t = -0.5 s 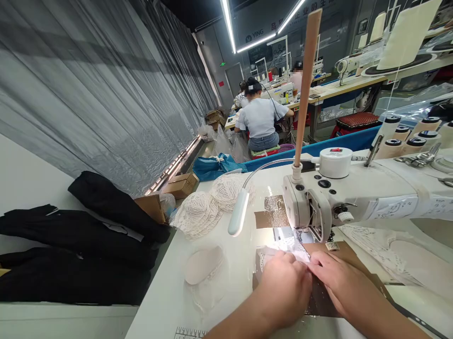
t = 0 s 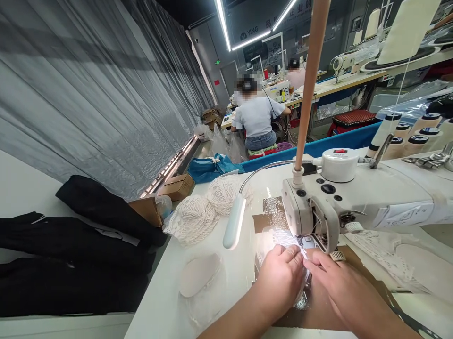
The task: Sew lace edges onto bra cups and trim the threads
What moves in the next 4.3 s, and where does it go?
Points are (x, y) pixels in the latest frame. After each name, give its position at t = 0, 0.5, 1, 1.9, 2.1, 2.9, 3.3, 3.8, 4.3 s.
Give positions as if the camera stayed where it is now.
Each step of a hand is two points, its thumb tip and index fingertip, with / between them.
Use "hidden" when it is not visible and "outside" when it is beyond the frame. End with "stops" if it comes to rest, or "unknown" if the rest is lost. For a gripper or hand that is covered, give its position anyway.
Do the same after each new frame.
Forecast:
beige bra cup with white lace: (282, 250) (281, 243) (278, 242) (306, 305) (304, 299) (289, 272) (288, 272) (285, 266) (285, 266)
left hand: (308, 267)/(309, 268) (297, 255)/(302, 252) (289, 248)/(294, 237) (297, 281)/(308, 262) (295, 275)/(304, 254) (293, 275)/(291, 280) (288, 273)/(289, 275) (302, 291)/(312, 286) (299, 289)/(312, 284)
right hand: (333, 276)/(304, 262) (334, 274)/(301, 253) (330, 271)/(301, 256) (331, 272)/(306, 262) (328, 267)/(304, 256) (331, 272)/(315, 269) (327, 285)/(314, 291) (335, 292)/(329, 302) (334, 286)/(321, 290)

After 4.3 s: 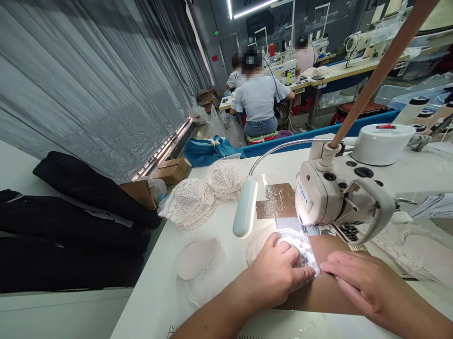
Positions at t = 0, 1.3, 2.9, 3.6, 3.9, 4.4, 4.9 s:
beige bra cup with white lace: (287, 252) (290, 245) (295, 267) (296, 272) (294, 263) (289, 244) (281, 230)
left hand: (303, 275)/(316, 271) (294, 262)/(306, 241) (297, 256)/(289, 254) (311, 274)/(309, 246) (300, 258)/(308, 240) (302, 256)/(308, 244) (302, 248)/(304, 233)
right hand: (339, 273)/(324, 276) (331, 263)/(314, 261) (329, 251)/(309, 240) (331, 259)/(306, 247) (332, 254)/(307, 240) (331, 255)/(307, 242) (327, 252)/(304, 238)

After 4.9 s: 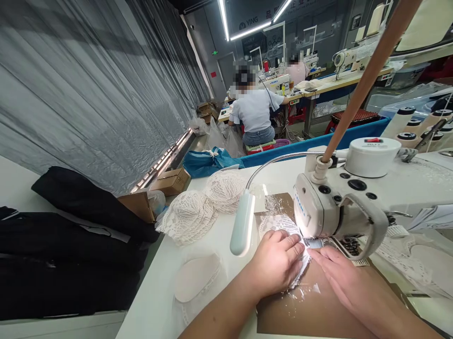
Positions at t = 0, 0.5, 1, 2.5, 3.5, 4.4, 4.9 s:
beige bra cup with white lace: (283, 243) (280, 237) (282, 237) (282, 236) (280, 235) (274, 227) (266, 240)
left hand: (305, 262)/(307, 246) (306, 276)/(311, 262) (312, 277)/(313, 258) (298, 275)/(311, 265) (307, 281)/(311, 268) (295, 255)/(294, 240) (270, 258)/(268, 242)

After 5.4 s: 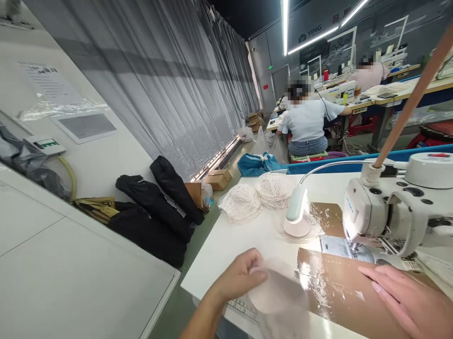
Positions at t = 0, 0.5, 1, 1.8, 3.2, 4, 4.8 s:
beige bra cup with white lace: (277, 297) (350, 304) (355, 309) (340, 295) (333, 281) (331, 275) (328, 257)
left hand: (267, 271)/(262, 269) (341, 260)/(341, 265) (340, 257)/(345, 263) (346, 274)/(354, 253) (353, 278)/(354, 259) (342, 269)/(358, 261) (341, 259)/(350, 251)
right hand: (378, 284)/(358, 270) (366, 291)/(382, 311) (375, 283)/(361, 281) (369, 273)/(357, 259) (384, 282)/(355, 260) (382, 288)/(353, 266) (378, 279)/(354, 259)

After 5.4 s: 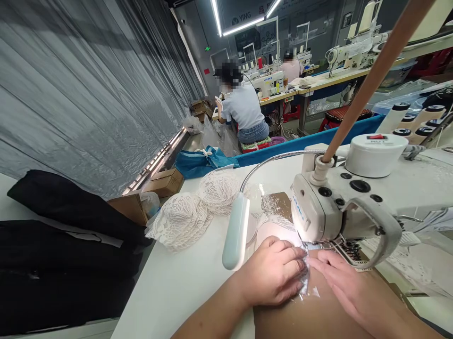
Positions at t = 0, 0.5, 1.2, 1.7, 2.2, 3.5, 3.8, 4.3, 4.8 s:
beige bra cup with white lace: (282, 249) (283, 248) (282, 248) (283, 247) (282, 248) (281, 242) (277, 236) (275, 235) (292, 269)
left hand: (307, 285)/(308, 268) (304, 277)/(308, 256) (308, 287)/(304, 266) (303, 274)/(297, 274) (302, 280)/(309, 272) (304, 271)/(308, 255) (299, 261)/(306, 253) (298, 260)/(297, 245) (310, 287)/(304, 271)
right hand: (333, 273)/(306, 258) (338, 273)/(307, 254) (340, 282)/(310, 270) (341, 281)/(313, 266) (344, 283)/(304, 261) (343, 278)/(310, 263) (337, 267)/(310, 251) (336, 275)/(309, 259) (339, 285)/(316, 274)

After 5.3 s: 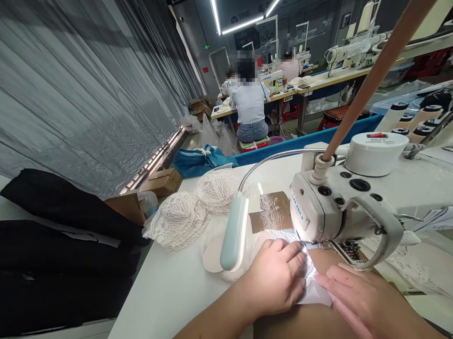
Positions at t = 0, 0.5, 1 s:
beige bra cup with white lace: (294, 262) (281, 249) (272, 236)
left hand: (307, 283)/(309, 257) (297, 274)/(306, 262) (286, 255)/(295, 242)
right hand: (339, 289)/(316, 282) (337, 282)/(309, 268) (329, 271)/(305, 255)

